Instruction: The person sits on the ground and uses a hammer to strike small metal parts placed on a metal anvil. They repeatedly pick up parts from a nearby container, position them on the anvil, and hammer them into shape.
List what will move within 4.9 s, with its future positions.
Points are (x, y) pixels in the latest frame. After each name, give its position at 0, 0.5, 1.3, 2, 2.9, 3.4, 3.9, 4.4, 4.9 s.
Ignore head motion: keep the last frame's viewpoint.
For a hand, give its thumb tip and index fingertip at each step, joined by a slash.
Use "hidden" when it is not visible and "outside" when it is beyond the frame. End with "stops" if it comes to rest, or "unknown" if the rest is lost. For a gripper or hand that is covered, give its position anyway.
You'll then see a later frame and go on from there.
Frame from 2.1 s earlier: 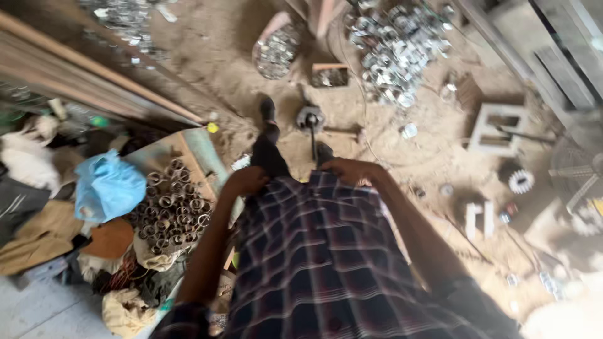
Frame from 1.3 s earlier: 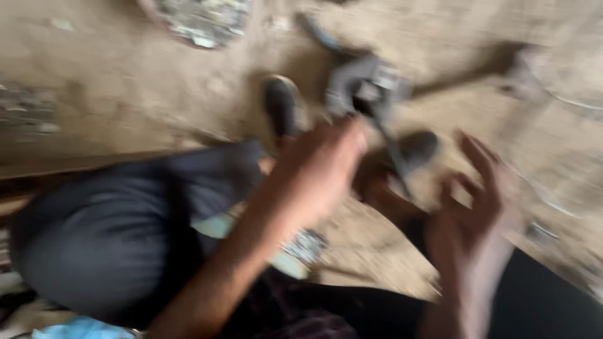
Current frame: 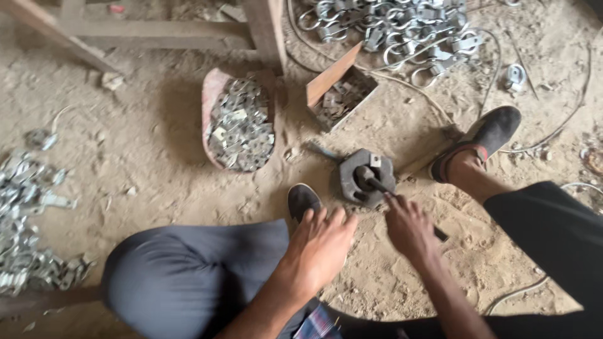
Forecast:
ball-peen hammer with dark handle: (388, 195) (409, 186) (396, 131) (399, 154) (395, 153) (407, 133) (426, 137) (426, 158) (420, 161)
small metal plate with hole: (376, 161) (376, 161) (376, 161) (376, 161) (376, 161) (376, 161) (376, 161) (376, 161) (364, 158)
left hand: (350, 240)/(350, 212) (365, 246)/(364, 225) (361, 241)/(362, 211) (354, 238)/(353, 208) (355, 243)/(353, 214) (355, 240)/(353, 211) (352, 233)/(351, 210) (384, 138)/(384, 132) (361, 159)/(364, 155)
right hand: (388, 209)/(389, 190) (389, 209)/(393, 215) (393, 187)/(396, 176) (389, 198)/(390, 183) (390, 204)/(390, 191) (390, 193)/(392, 174) (386, 192)/(388, 173) (386, 211)/(377, 193) (383, 216)/(372, 186)

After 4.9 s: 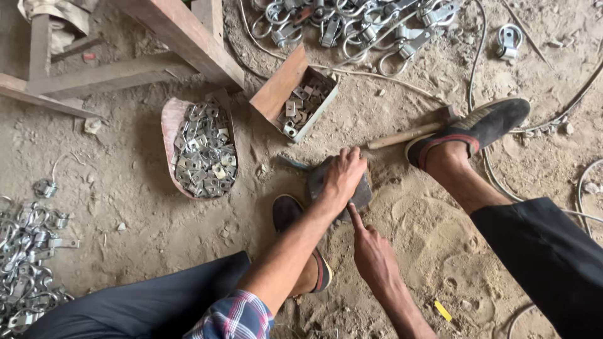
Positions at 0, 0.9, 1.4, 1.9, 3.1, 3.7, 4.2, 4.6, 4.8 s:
ball-peen hammer with dark handle: (351, 207) (346, 199) (347, 201) (349, 202) (342, 185) (341, 183) (362, 181) stops
small metal plate with hole: (336, 169) (322, 168) (323, 169) (324, 171) hidden hidden (326, 166) stops
left hand: (349, 169)/(352, 164) (325, 176)/(322, 159) (322, 178)/(320, 160) (323, 182)/(318, 165) (324, 188)/(313, 175) (320, 188)/(310, 174) stops
right hand: (370, 239)/(356, 204) (366, 231)/(359, 204) (364, 231)/(359, 206) (356, 227)/(353, 202) (350, 213)/(348, 189) (352, 210)/(349, 186) (364, 209)/(368, 185) stops

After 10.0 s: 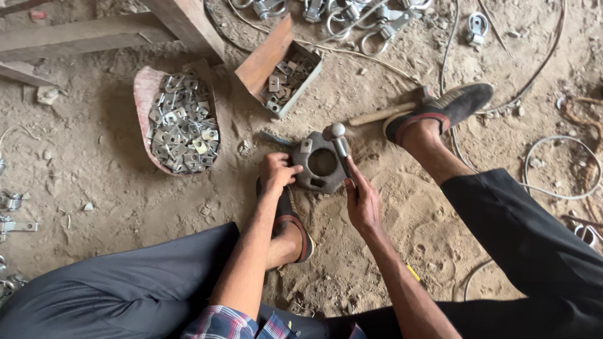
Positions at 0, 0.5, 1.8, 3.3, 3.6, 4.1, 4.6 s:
ball-peen hammer with dark handle: (344, 155) (339, 144) (339, 157) (340, 158) (342, 158) (341, 157) (344, 150)
left hand: (300, 168)/(287, 156) (303, 166)/(289, 155) (307, 152)/(301, 135) (310, 158)/(301, 132) (311, 156)/(296, 129) (311, 156)/(300, 132) (309, 167)/(291, 148)

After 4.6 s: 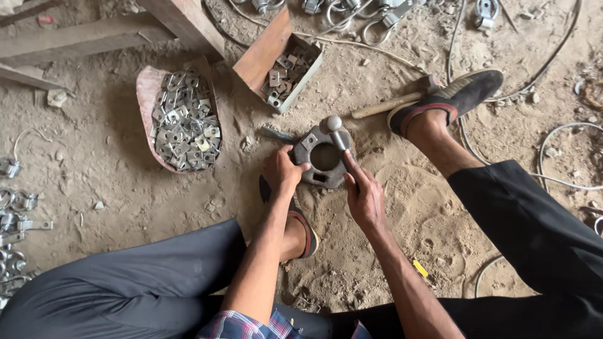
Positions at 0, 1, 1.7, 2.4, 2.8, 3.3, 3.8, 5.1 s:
ball-peen hammer with dark handle: (342, 148) (332, 146) (323, 157) (320, 155) (343, 158) stops
left hand: (309, 165)/(290, 146) (310, 164)/(292, 153) (306, 167)/(289, 158) (307, 165)/(288, 153) (312, 156)/(299, 138) (302, 145)/(298, 142) (304, 149)/(296, 140) (303, 141)/(298, 139)
right hand: (346, 174)/(347, 150) (341, 175)/(340, 151) (333, 182)/(330, 157) (333, 181)/(329, 156) (347, 184)/(348, 160) (348, 186)/(350, 166) (348, 184)/(350, 165) (343, 186)/(345, 162)

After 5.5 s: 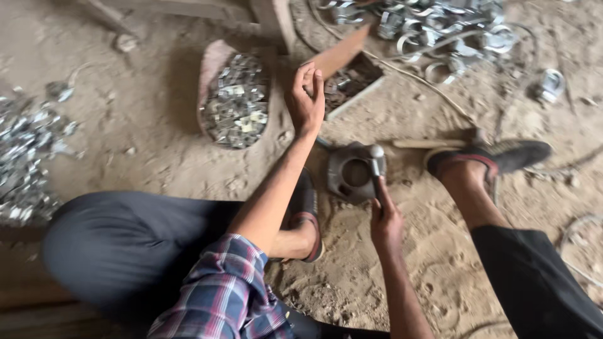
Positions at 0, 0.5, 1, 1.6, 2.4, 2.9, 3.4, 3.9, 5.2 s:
ball-peen hammer with dark handle: (377, 173) (377, 173) (381, 174) (375, 168) (356, 165) (379, 167) stops
small metal plate with hole: hidden (215, 114) (325, 113) (346, 146) (338, 153) (344, 146) (345, 149) hidden hidden
left hand: (315, 78)/(307, 71) (234, 112)/(215, 109) (326, 122)/(321, 105) (347, 161)/(339, 136) (346, 163)/(322, 127) (350, 155)/(345, 134) (350, 156)/(351, 141) (362, 170)/(355, 165) (355, 164)/(361, 165)
right hand: (373, 198)/(381, 179) (372, 200)/(381, 181) (374, 197)/(383, 175) (372, 192)/(382, 171) (362, 191)/(364, 171) (376, 192)/(385, 172) stops

